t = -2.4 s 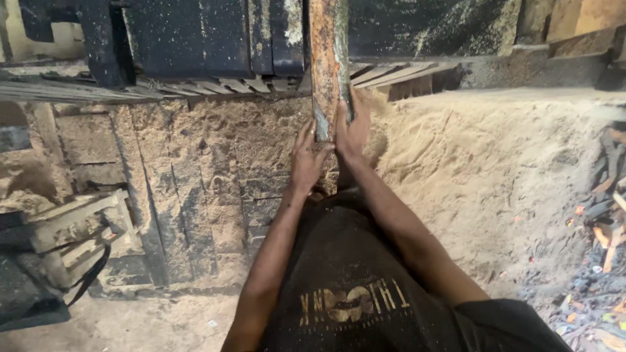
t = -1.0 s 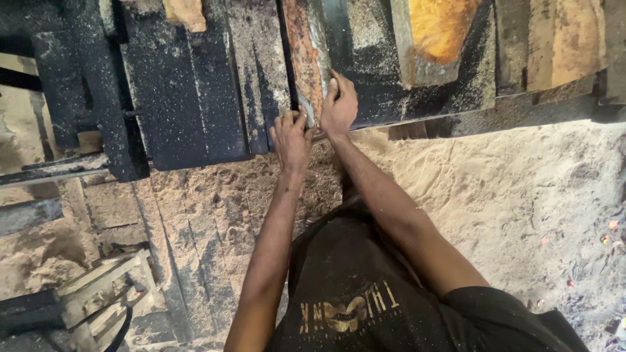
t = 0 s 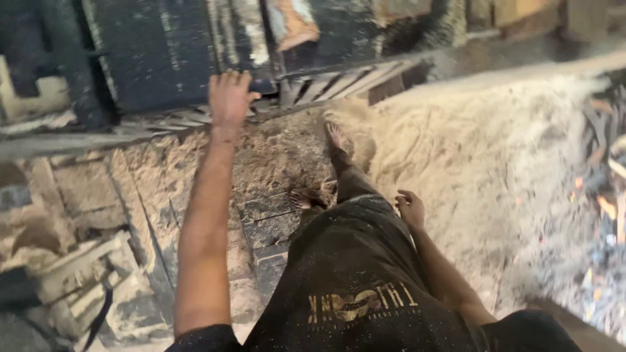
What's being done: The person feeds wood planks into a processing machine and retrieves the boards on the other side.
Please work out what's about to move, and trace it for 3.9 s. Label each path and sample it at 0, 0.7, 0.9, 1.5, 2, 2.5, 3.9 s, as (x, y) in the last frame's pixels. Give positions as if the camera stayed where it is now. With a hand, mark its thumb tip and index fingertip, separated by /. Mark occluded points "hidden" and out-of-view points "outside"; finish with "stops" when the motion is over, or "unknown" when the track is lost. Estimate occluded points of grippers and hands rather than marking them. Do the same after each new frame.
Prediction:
wide yellow-orange wood slab: (401, 10) outside outside (366, 40) (344, 73) (302, 88) outside
left hand: (259, 98)/(247, 76) (309, 199)/(299, 190) (318, 202)/(309, 193) (347, 110)/(336, 104) (314, 155)/(317, 147) (282, 181)/(289, 173) (250, 79)/(261, 87)
right hand: (398, 194)/(397, 188) (384, 9)/outside (376, 5)/outside (363, 110)/(410, 84) (349, 132)/(372, 124) (317, 153)/(337, 140) (329, 37)/(331, 32)

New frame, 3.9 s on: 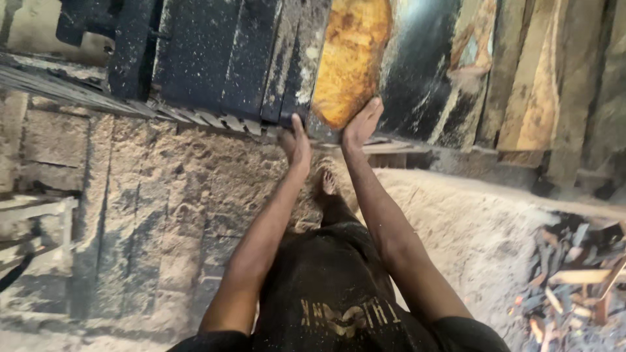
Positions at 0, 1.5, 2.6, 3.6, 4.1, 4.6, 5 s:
narrow bark-edged wood plank: (473, 39) (521, 12) (428, 125) (330, 142) (329, 133) (335, 111) (342, 118)
wide yellow-orange wood slab: (352, 61) (504, 114) stops
left hand: (296, 115)/(300, 124) (313, 242)/(307, 237) (365, 202)/(353, 187) (317, 231)/(310, 224) (320, 223)/(312, 216) (324, 178)/(320, 177) (319, 205)/(308, 184)
right hand: (375, 104)/(375, 100) (490, 46)/(541, 33) (369, 177)/(405, 166) (301, 212)/(339, 177) (306, 196)/(340, 164) (314, 156)/(350, 131) (343, 170)/(348, 159)

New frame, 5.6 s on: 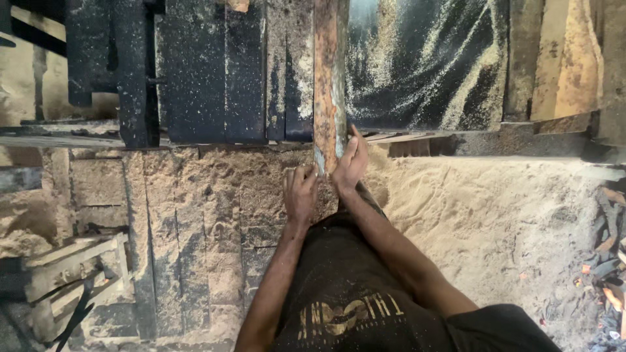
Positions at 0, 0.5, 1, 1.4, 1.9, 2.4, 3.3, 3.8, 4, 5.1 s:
narrow bark-edged wood plank: (330, 78) (331, 60) (320, 69) (320, 69) (327, 70) (324, 55) (480, 53) stops
wide yellow-orange wood slab: (480, 71) (480, 71) (480, 71) (480, 71) (480, 71) (480, 71) (462, 50) (448, 72) (417, 103) (310, 125)
left hand: (321, 179)/(317, 165) (318, 147)/(319, 134) (318, 158)/(306, 137) (325, 219)/(323, 206) (309, 143)/(303, 133) (311, 123)/(306, 117) (325, 212)/(324, 206) (366, 168)/(360, 156) (383, 168)/(369, 157) (299, 193)/(298, 187)
right hand: (356, 138)/(353, 126) (359, 108)/(360, 97) (339, 130)/(347, 111) (370, 131)/(383, 110) (335, 123)/(343, 109) (339, 117)/(345, 108) (433, 84)/(484, 53) (397, 137)/(443, 121) (387, 177)/(428, 164) (325, 162)/(345, 154)

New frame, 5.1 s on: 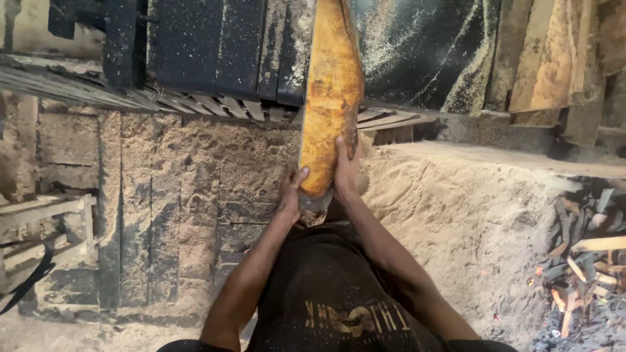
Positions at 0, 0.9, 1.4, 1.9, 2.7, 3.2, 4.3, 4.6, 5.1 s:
narrow bark-edged wood plank: (518, 38) (518, 38) (518, 38) (518, 38) (518, 38) (499, 43) (410, 128) (407, 130) (361, 145)
wide yellow-orange wood slab: (331, 98) (335, 55) (348, 67) (355, 56) (343, 24) (328, 18) (356, 17) (355, 9) (355, 9)
left hand: (306, 171)/(303, 164) (311, 116)/(302, 112) (293, 153)/(314, 141) (303, 144)/(319, 132) (303, 110)/(314, 105) (270, 186)/(278, 185) (360, 220)/(351, 202) (356, 220)/(341, 206) (321, 230)/(311, 208)
right hand: (338, 140)/(355, 134) (354, 81)/(358, 79) (361, 128)/(362, 114) (373, 121)/(373, 108) (370, 64)/(370, 54) (466, 69)/(505, 51) (391, 46)/(396, 40) (412, 71)/(415, 55) (314, 209)/(351, 178)

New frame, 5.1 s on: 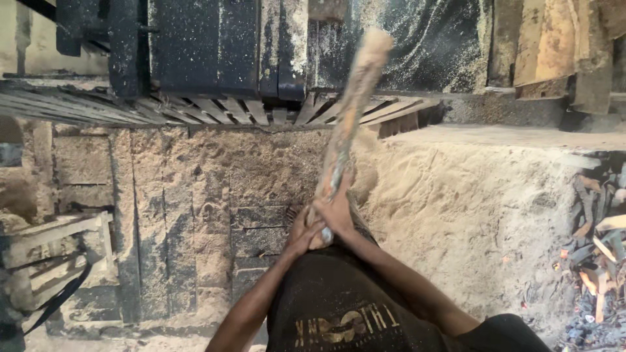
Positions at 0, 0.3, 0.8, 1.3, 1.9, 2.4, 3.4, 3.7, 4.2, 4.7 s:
narrow bark-edged wood plank: (347, 127) (307, 105) (309, 74) (311, 73) (311, 58) (318, 64) (309, 35) (309, 34) (311, 20) (304, 36)
left hand: (326, 221)/(315, 203) (311, 198)/(306, 187) (311, 159)/(311, 154) (303, 165)/(288, 162) (307, 147)/(301, 136) (309, 165)/(308, 155) (303, 105)/(300, 93) (303, 102)/(301, 93) (298, 54)/(300, 45) (314, 195)/(315, 187)
right hand: (314, 199)/(348, 166) (295, 176)/(323, 139) (290, 136)/(322, 99) (295, 144)/(325, 112) (312, 115)/(325, 97) (339, 128)/(332, 119) (325, 88)/(331, 74) (319, 92)/(327, 74) (318, 46)/(329, 36) (338, 116)/(339, 93)

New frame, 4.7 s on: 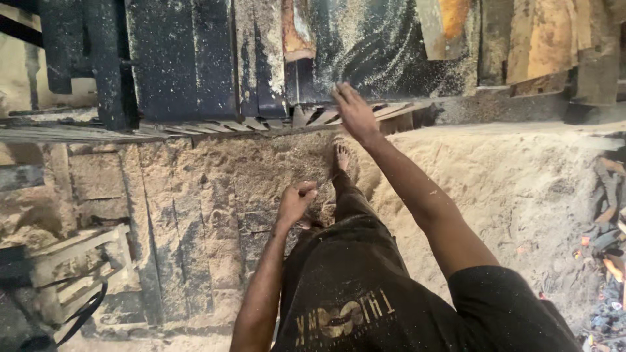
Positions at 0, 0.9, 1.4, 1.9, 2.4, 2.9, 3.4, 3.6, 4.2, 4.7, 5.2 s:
wide yellow-orange wood slab: (443, 27) (451, 5) outside (441, 28) (380, 86) (301, 129) (271, 107) (276, 99) (282, 84) (289, 66) (304, 25)
left hand: (314, 193)/(315, 184) (325, 172)/(327, 166) (338, 186)/(334, 165) (350, 155)/(346, 147) (348, 150)/(348, 142) (299, 200)/(298, 188) (278, 171)/(278, 162) (285, 166)/(279, 157) (264, 133)/(274, 124) (269, 144)/(270, 132) (280, 113)/(273, 94)
right hand: (337, 111)/(336, 86) (336, 176)/(331, 173) (430, 34)/(475, 5) (391, 102)/(434, 78) (354, 131)/(383, 121) (299, 185)/(334, 163) (283, 156)/(316, 138) (287, 147)/(314, 132) (315, 115)/(320, 105) (324, 125)/(323, 115) (338, 91)/(336, 80)

